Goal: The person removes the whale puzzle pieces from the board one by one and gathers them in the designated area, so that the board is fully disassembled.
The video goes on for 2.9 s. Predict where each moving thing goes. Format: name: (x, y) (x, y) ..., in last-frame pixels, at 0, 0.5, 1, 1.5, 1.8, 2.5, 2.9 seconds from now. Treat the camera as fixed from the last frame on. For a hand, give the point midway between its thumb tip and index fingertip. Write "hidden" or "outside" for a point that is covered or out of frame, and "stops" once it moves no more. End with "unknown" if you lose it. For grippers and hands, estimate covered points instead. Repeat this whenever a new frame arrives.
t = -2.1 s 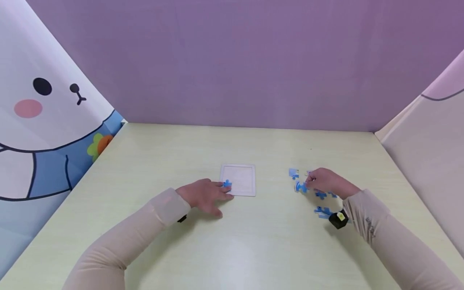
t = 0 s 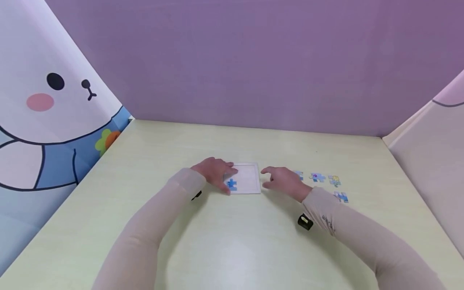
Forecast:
blue puzzle corner piece: (231, 185) (231, 185) (231, 186) (231, 184) (230, 183) (237, 182) (263, 182)
right hand: (262, 179) (238, 185) (229, 188) (228, 187) (229, 186) (236, 177) (263, 175)

